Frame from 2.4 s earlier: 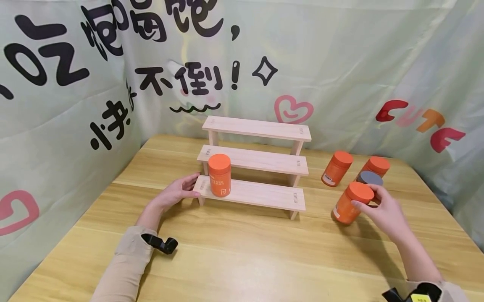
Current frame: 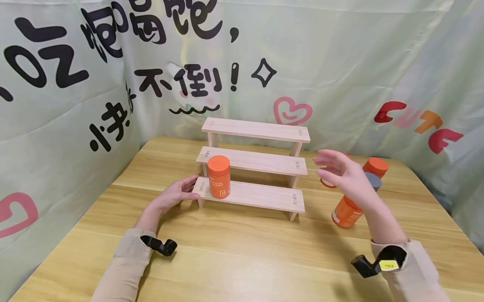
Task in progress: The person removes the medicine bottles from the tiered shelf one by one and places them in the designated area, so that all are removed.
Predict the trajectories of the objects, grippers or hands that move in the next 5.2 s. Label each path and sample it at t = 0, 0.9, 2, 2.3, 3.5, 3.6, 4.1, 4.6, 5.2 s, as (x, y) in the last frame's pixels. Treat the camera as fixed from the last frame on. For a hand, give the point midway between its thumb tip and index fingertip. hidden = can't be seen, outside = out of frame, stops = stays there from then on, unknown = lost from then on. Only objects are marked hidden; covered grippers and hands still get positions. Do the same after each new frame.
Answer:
orange medicine bottle with white square logo: (219, 177) (219, 177) (219, 177) (220, 178) (271, 186) (277, 186) (311, 182) (351, 172) (394, 174)
right hand: (322, 162) (249, 163) (221, 168) (222, 169) (276, 176) (282, 175) (318, 171) (364, 162) (413, 164)

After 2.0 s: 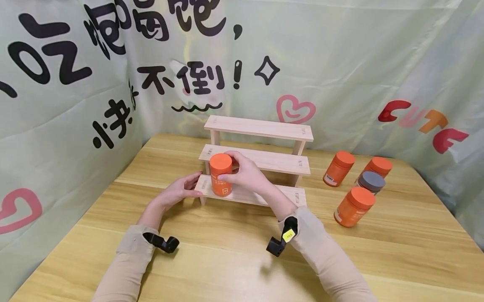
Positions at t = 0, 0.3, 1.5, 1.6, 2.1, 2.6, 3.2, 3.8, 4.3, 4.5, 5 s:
orange medicine bottle with white square logo: (222, 175) (222, 176) (273, 185) (279, 185) (313, 181) (354, 172) (398, 173) (413, 191) (406, 202) (402, 205) (395, 210)
right hand: (224, 166) (225, 168) (279, 175) (285, 174) (321, 170) (368, 162) (418, 164) (431, 184) (424, 196) (420, 199) (411, 204)

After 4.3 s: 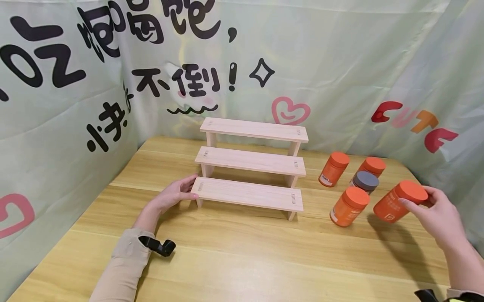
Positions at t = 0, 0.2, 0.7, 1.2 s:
orange medicine bottle with white square logo: (399, 201) (396, 204) (390, 209) (391, 211)
right hand: (416, 195) (413, 198) (404, 203) (405, 205)

